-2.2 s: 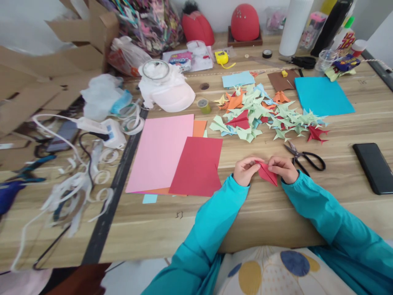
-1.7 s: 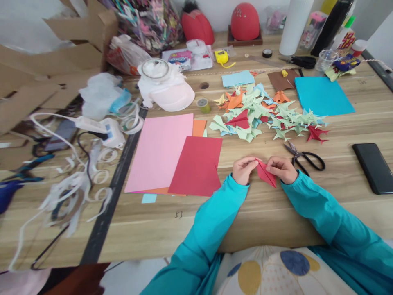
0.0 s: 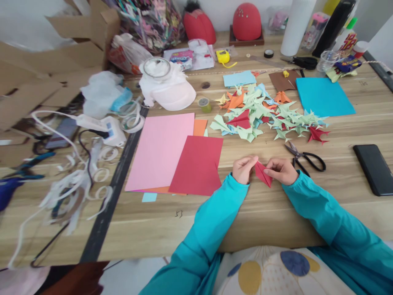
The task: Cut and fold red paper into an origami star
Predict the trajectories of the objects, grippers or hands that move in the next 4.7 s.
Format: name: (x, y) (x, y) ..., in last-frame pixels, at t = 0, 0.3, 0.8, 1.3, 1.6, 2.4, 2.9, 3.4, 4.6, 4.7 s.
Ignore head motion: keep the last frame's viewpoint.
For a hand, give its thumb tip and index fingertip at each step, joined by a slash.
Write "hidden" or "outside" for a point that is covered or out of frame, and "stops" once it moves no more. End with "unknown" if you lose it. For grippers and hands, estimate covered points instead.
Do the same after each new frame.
folded red origami paper: (263, 173) (262, 172) (260, 169) (262, 166) (264, 164) (265, 160) stops
left hand: (258, 158)/(260, 164) (258, 158)/(262, 163) (262, 160)/(261, 163) (266, 164)/(263, 162) (267, 165)/(266, 163) (268, 166)/(264, 160) (263, 161)/(261, 155) (265, 163)/(267, 159) (267, 165)/(263, 154) (266, 164)/(263, 154)
right hand: (263, 172)/(267, 173) (264, 170)/(268, 173) (263, 171)/(267, 173) (263, 170)/(266, 168) (264, 169)/(268, 167) (263, 174)/(268, 165) (263, 172)/(267, 166) (264, 172)/(267, 164) (267, 163)/(267, 163) (266, 164)/(267, 163)

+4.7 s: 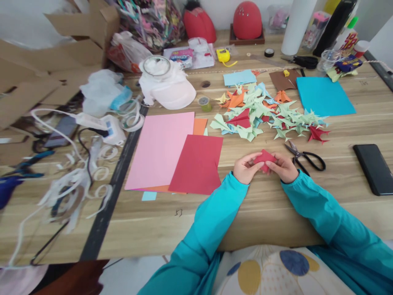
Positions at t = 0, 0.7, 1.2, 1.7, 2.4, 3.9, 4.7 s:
left hand: (266, 164)/(263, 153) (268, 164)/(263, 155) (263, 160)/(261, 153) (269, 168)/(263, 154) (270, 170)/(265, 152) (272, 175)/(269, 158) (269, 167)/(263, 160)
right hand: (266, 163)/(266, 163) (263, 170)/(264, 163) (263, 172)/(264, 165) (267, 161)/(267, 167) (271, 157)/(270, 166) (269, 158)/(267, 166) (273, 154)/(270, 159)

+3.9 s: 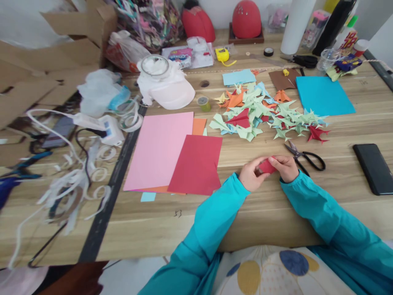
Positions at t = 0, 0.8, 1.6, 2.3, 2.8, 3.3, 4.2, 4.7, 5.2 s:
folded red origami paper: (266, 166) (267, 156) (265, 153) (267, 160) (263, 163) (264, 168) (267, 163) stops
left hand: (272, 175)/(269, 158) (269, 167)/(263, 160) (259, 161)/(263, 156) (265, 165)/(263, 152) (263, 162)/(261, 158) (263, 163)/(264, 160) (268, 167)/(266, 154) (261, 158)/(261, 155) (266, 165)/(263, 156)
right hand: (269, 158)/(267, 166) (273, 154)/(269, 159) (272, 156)/(276, 153) (271, 157)/(269, 152) (266, 163)/(267, 155) (266, 164)/(266, 161) (270, 159)/(271, 155) (266, 169)/(265, 156) (268, 163)/(266, 157)

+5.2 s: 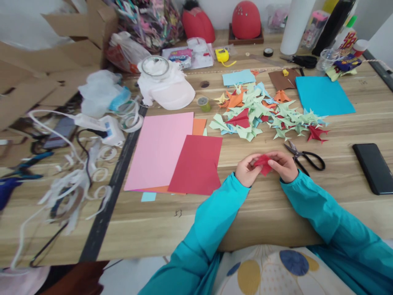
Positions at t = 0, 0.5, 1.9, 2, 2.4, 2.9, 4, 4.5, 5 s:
folded red origami paper: (264, 163) (265, 162) (267, 166) (266, 164) (265, 170) (264, 172) (266, 168) (268, 164) (269, 163)
left hand: (266, 165)/(263, 156) (263, 163)/(262, 156) (263, 161)/(263, 159) (259, 158)/(263, 158) (267, 165)/(267, 161) (263, 162)/(267, 160) (264, 164)/(269, 159) (258, 157)/(262, 155) (264, 161)/(266, 160)
right hand: (268, 162)/(266, 157) (265, 170)/(264, 157) (266, 163)/(267, 165) (266, 162)/(268, 164) (263, 166)/(264, 168) (261, 169)/(264, 169) (263, 166)/(264, 164) (265, 163)/(267, 160) (266, 163)/(268, 160)

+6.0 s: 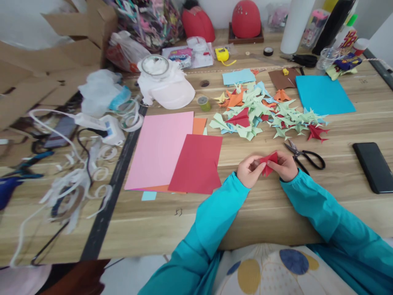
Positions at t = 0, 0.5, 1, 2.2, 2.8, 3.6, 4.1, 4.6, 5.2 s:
folded red origami paper: (268, 162) (268, 164) (268, 165) (267, 169) (268, 169) (267, 170) (267, 168) (267, 169) (264, 172)
left hand: (266, 164)/(264, 159) (266, 163)/(263, 161) (265, 163)/(264, 161) (268, 168)/(270, 164) (271, 172)/(271, 168) (274, 178)/(273, 170) (273, 175)/(270, 174) (268, 170)/(271, 165) (264, 164)/(265, 167)
right hand: (266, 163)/(268, 161) (266, 163)/(267, 160) (267, 165)/(268, 161) (263, 168)/(264, 165) (262, 171)/(263, 167) (263, 170)/(264, 168) (261, 171)/(263, 169) (263, 169)/(265, 166) (261, 171)/(263, 169)

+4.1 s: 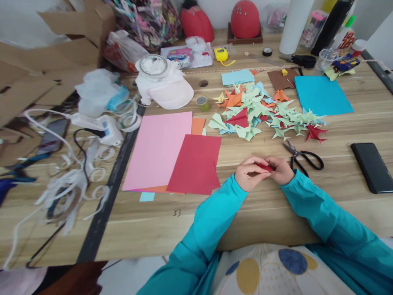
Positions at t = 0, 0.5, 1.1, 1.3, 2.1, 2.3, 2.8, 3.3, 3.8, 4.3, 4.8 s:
folded red origami paper: (266, 169) (266, 170) (263, 172) (266, 167) (261, 161) (261, 161) (262, 164) (261, 166) (259, 168) stops
left hand: (272, 175)/(269, 175) (266, 170)/(270, 166) (262, 164)/(264, 168) (263, 165)/(266, 160) (259, 159)/(256, 155) (259, 160)/(256, 155) (263, 163)/(259, 156) (265, 165)/(261, 157) (263, 162)/(262, 163) (259, 158)/(258, 162) (264, 163)/(259, 163)
right hand: (260, 172)/(262, 169) (262, 169)/(264, 166) (260, 171)/(262, 169) (264, 166)/(265, 163) (270, 159)/(265, 158) (267, 161)/(264, 161) (265, 163)/(264, 162) (264, 164)/(265, 163) (262, 169)/(265, 170) stops

